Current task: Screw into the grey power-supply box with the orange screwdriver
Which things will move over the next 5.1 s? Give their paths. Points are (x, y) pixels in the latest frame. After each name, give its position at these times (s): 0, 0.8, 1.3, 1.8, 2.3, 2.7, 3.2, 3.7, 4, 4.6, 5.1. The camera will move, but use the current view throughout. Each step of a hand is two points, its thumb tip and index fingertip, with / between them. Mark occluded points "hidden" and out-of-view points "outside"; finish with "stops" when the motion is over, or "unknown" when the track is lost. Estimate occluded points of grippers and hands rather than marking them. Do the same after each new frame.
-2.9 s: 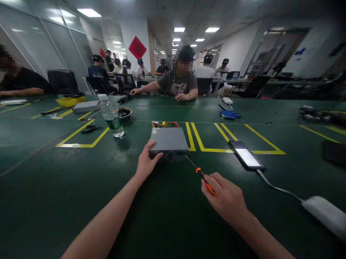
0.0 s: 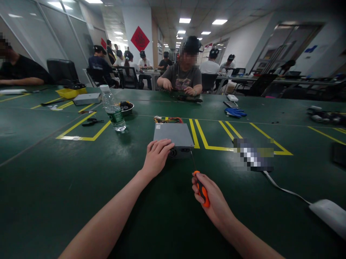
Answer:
orange and black screwdriver: (197, 178) (180, 181) (182, 181) (171, 184) (172, 179) (171, 179) (171, 178) (170, 179) (169, 179) (181, 181) (181, 180)
left hand: (168, 151)/(175, 144) (155, 152)/(161, 145) (157, 152)/(163, 145) (161, 154)/(163, 145) (164, 153)/(163, 146) stops
right hand: (196, 173)/(195, 178) (176, 176)/(176, 182) (178, 175)/(180, 182) (169, 177)/(167, 184) (168, 173)/(168, 181) (167, 174)/(168, 181) (171, 173)/(167, 179) (171, 173)/(165, 179) (169, 173)/(164, 178) (180, 175)/(176, 182) (178, 176)/(178, 181)

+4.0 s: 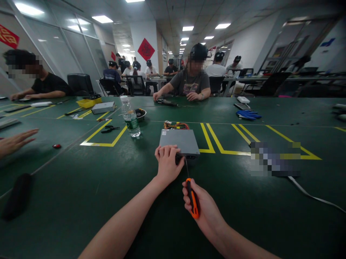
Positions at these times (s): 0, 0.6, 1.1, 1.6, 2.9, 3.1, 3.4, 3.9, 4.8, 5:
orange and black screwdriver: (189, 184) (201, 186) (202, 186) (203, 185) (203, 185) (202, 186) (203, 185) (201, 188) (193, 183) (191, 184)
right hand: (188, 178)/(184, 184) (200, 180)/(196, 187) (199, 182)/(198, 187) (202, 181)/(199, 186) (202, 183)/(201, 188) (202, 182)/(196, 185) (202, 182)/(199, 187) (201, 183)/(194, 190) (191, 179)/(190, 186) (191, 178)/(186, 182)

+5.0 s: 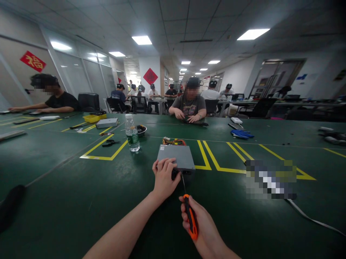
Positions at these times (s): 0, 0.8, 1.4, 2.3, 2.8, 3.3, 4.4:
left hand: (178, 172)/(177, 168) (178, 172)/(177, 167) (179, 171)/(177, 167) (182, 175)/(184, 175) (179, 174)/(182, 163) stops
right hand: (187, 194)/(182, 198) (187, 192)/(184, 199) (186, 194)/(185, 199) (195, 239)/(187, 210) (190, 226)/(180, 230) (188, 231)/(181, 226) (194, 221)/(182, 212)

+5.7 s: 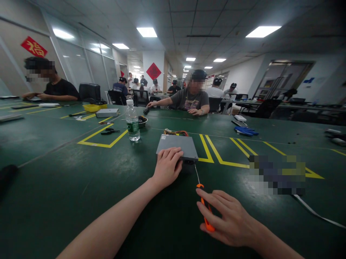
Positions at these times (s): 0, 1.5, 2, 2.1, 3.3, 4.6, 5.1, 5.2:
orange and black screwdriver: (201, 190) (200, 189) (201, 189) (202, 189) (189, 187) stops
right hand: (205, 223)/(198, 208) (202, 225)/(197, 207) (206, 227)/(198, 205) (206, 225)/(201, 205) (192, 223)/(188, 205) (192, 229)/(186, 201) (190, 226)/(186, 204) (191, 227)/(184, 204)

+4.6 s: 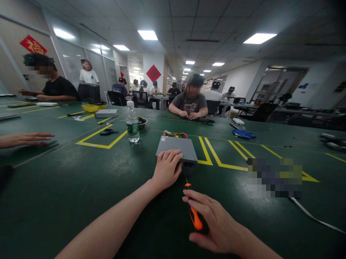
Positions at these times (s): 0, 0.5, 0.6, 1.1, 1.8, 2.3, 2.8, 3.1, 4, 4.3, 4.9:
orange and black screwdriver: (189, 189) (188, 190) (188, 189) (187, 190) (186, 191) (187, 191) (188, 191) (190, 190) (203, 190) (201, 190) (197, 193)
right hand: (192, 231)/(186, 203) (190, 229)/(186, 206) (191, 229)/(184, 206) (190, 232)/(182, 209) (193, 230)/(183, 210) (188, 233)/(185, 208) (193, 229)/(188, 210) (194, 225)/(189, 206) (208, 217)/(201, 208) (207, 230)/(196, 204) (201, 229)/(191, 217)

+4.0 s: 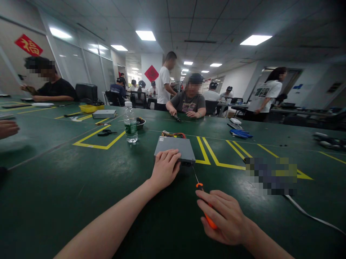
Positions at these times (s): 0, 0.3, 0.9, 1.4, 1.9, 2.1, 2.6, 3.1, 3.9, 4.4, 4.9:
orange and black screwdriver: (201, 189) (198, 189) (194, 192) (196, 192) (197, 191) (198, 191) (198, 191) (199, 191) (189, 190) (187, 189) (185, 190)
right hand: (206, 216)/(198, 206) (204, 228)/(193, 203) (199, 228)/(188, 216) (202, 230)/(191, 212) (203, 226)/(194, 212) (203, 225)/(198, 212) (203, 226)/(197, 212) (204, 225)/(198, 210) (196, 225)/(187, 210) (194, 229)/(183, 207) (191, 229)/(180, 214)

